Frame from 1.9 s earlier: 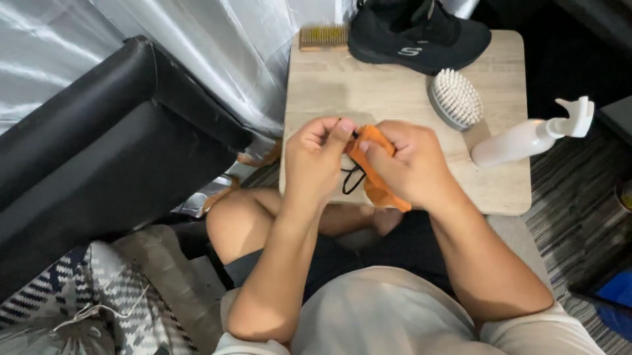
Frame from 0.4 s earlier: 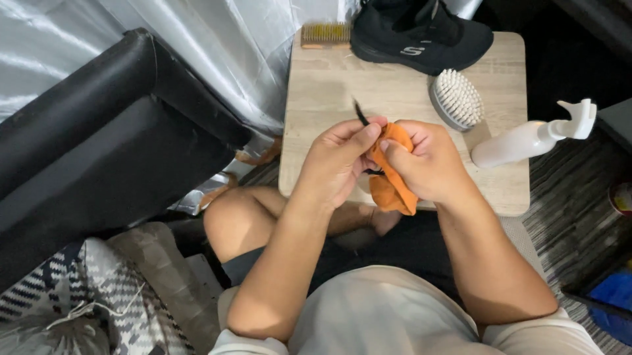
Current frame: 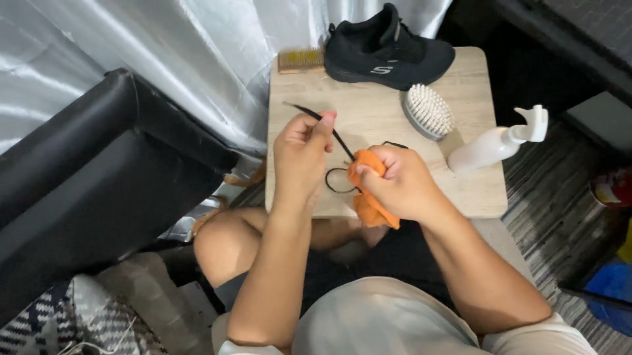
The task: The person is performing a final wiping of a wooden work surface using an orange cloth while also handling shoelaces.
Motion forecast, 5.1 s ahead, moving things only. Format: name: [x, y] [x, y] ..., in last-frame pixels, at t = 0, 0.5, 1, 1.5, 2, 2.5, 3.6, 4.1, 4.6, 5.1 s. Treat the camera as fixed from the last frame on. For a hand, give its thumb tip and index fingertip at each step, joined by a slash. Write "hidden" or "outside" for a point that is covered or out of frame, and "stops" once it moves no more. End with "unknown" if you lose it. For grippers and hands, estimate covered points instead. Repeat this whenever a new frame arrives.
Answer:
orange cloth: [369, 190] [371, 186] [371, 191] [369, 191] [372, 189] [370, 192] [379, 187] [385, 181] [377, 190] [375, 185]
black shoelace: [343, 146] [343, 139] [341, 140] [330, 127] [351, 150] [328, 121] [348, 126] [353, 177] [343, 131] [351, 142]
left hand: [328, 117]/[328, 133] [347, 143]/[352, 142] [327, 121]/[335, 119] [345, 126]/[348, 137] [339, 145]/[356, 139] [339, 130]/[332, 149] [327, 85]/[308, 119] [365, 128]/[374, 139] [314, 84]/[328, 103] [346, 112]/[344, 143]
right hand: [357, 167]/[361, 175] [360, 166]/[366, 174] [362, 163]/[369, 176] [358, 161]/[368, 175] [362, 165]/[374, 176] [357, 164]/[369, 177] [368, 157]/[375, 172] [372, 152]/[365, 159] [365, 166]/[365, 176] [359, 157]/[371, 171]

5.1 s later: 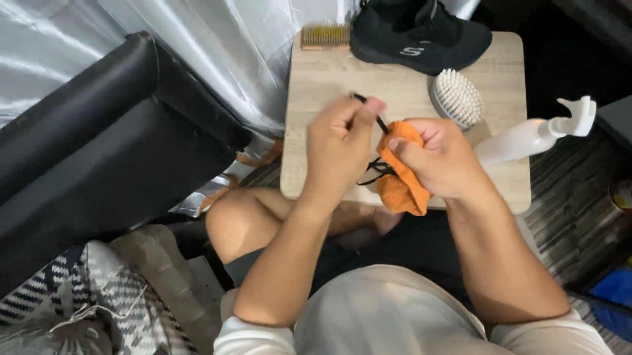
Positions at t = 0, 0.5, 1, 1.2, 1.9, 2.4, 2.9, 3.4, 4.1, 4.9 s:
black shoelace: [381, 124] [374, 114] [353, 131] [379, 110] [361, 104] [361, 104] [366, 98] [370, 115] [335, 126] [334, 118]
left hand: [380, 92]/[373, 125] [339, 71]/[353, 85] [383, 120]/[389, 138] [388, 117]/[392, 121] [297, 81]/[329, 48] [390, 106]/[393, 113] [396, 130]/[396, 103] [347, 89]/[367, 89] [387, 128]/[402, 127] [360, 103]/[388, 131]
right hand: [387, 141]/[398, 157] [388, 146]/[399, 160] [390, 140]/[402, 154] [384, 142]/[395, 155] [391, 141]/[393, 152] [395, 140]/[407, 153] [397, 145]/[415, 158] [391, 149]/[402, 166] [395, 155]/[407, 168] [407, 155]/[415, 165]

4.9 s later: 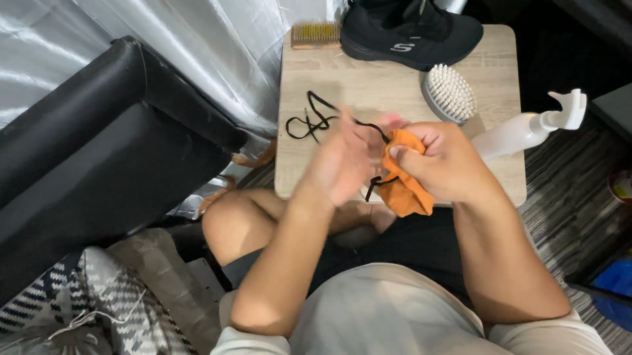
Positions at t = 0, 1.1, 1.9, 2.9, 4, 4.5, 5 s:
orange cloth: [405, 177] [408, 175] [409, 176] [399, 185] [396, 202] [399, 204] [408, 195]
black shoelace: [324, 120] [325, 132] [324, 134] [366, 128] [365, 140] [360, 140] [348, 134]
left hand: [349, 104]/[377, 133] [394, 134]/[403, 116] [394, 120]/[407, 129] [360, 97]/[373, 104] [356, 100]/[369, 102] [339, 90]/[356, 100] [331, 94]/[344, 84]
right hand: [398, 155]/[406, 166] [400, 154]/[410, 165] [400, 149]/[409, 162] [388, 161]/[392, 173] [385, 177]/[395, 193] [389, 187]/[398, 206] [413, 161]/[412, 173]

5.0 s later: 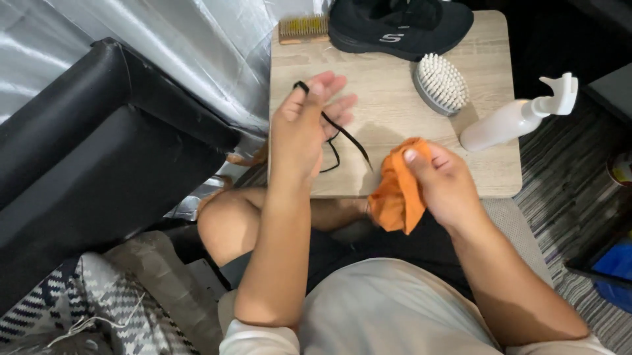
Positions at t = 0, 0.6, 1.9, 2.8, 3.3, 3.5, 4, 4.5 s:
orange cloth: [399, 185] [386, 205] [405, 174] [394, 169] [390, 166] [387, 168] [387, 182] [396, 171]
black shoelace: [336, 126] [359, 106] [329, 132] [322, 125] stops
left hand: [316, 86]/[329, 75] [370, 109]/[377, 79] [403, 156]/[393, 159] [378, 139]/[370, 135] [358, 140]/[355, 132] [363, 136]/[366, 133] [378, 156]/[376, 143] [388, 150]/[388, 139]
right hand: [403, 151]/[402, 163] [371, 191]/[361, 189] [438, 149]/[428, 118] [395, 158]/[397, 143] [409, 149]/[408, 143] [405, 151]/[402, 140] [417, 157]/[396, 168] [407, 131]/[405, 134]

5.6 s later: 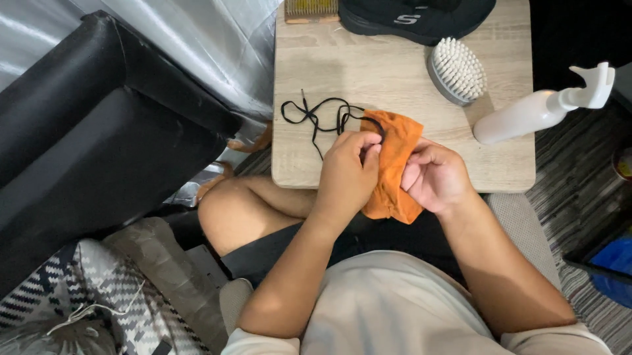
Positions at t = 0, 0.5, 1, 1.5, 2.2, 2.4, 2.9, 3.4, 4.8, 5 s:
orange cloth: [393, 163] [395, 169] [396, 169] [410, 157] [397, 139] [394, 134] [401, 139] [395, 137] [387, 134] [399, 129]
left hand: [377, 146]/[378, 140] [379, 157]/[375, 153] [384, 165]/[378, 166] [398, 154]/[389, 152] [396, 148]/[386, 159] [391, 159]/[381, 169] [393, 135]/[364, 113] [393, 136]/[376, 158] [383, 150]/[369, 168] [390, 189]/[372, 202]
right hand: [404, 154]/[392, 134] [389, 156]/[383, 145] [390, 153]/[385, 142] [408, 133]/[403, 126] [398, 120]/[389, 117] [400, 109]/[400, 117] [404, 100]/[401, 108] [397, 103]/[393, 110] [388, 99]/[384, 108] [404, 74]/[405, 87]

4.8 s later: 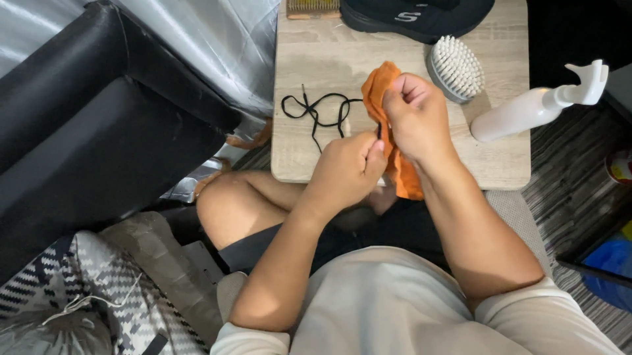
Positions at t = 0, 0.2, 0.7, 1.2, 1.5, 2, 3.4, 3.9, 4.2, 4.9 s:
orange cloth: [386, 128] [399, 124] [395, 122] [390, 118] [382, 117] [392, 117] [387, 114] [383, 118] [386, 117] [379, 117]
black shoelace: [326, 110] [335, 118] [328, 109] [327, 107] [328, 110] [345, 108] [337, 99] [334, 95] [333, 95] [326, 96]
left hand: [382, 144]/[369, 161] [389, 182]/[372, 195] [387, 136]/[385, 126] [383, 125]/[371, 144] [384, 138]/[370, 159] [373, 177]/[353, 193] [385, 153]/[369, 178] [360, 134]/[356, 115] [377, 124]/[376, 122] [384, 171]/[371, 184]
right hand: [387, 94]/[383, 102] [403, 70]/[404, 82] [399, 87]/[399, 96] [395, 82]/[394, 94] [380, 84]/[379, 94] [390, 63]/[394, 81] [385, 58]/[388, 74] [383, 73]/[390, 89] [383, 80]/[384, 93] [376, 69]/[383, 86]

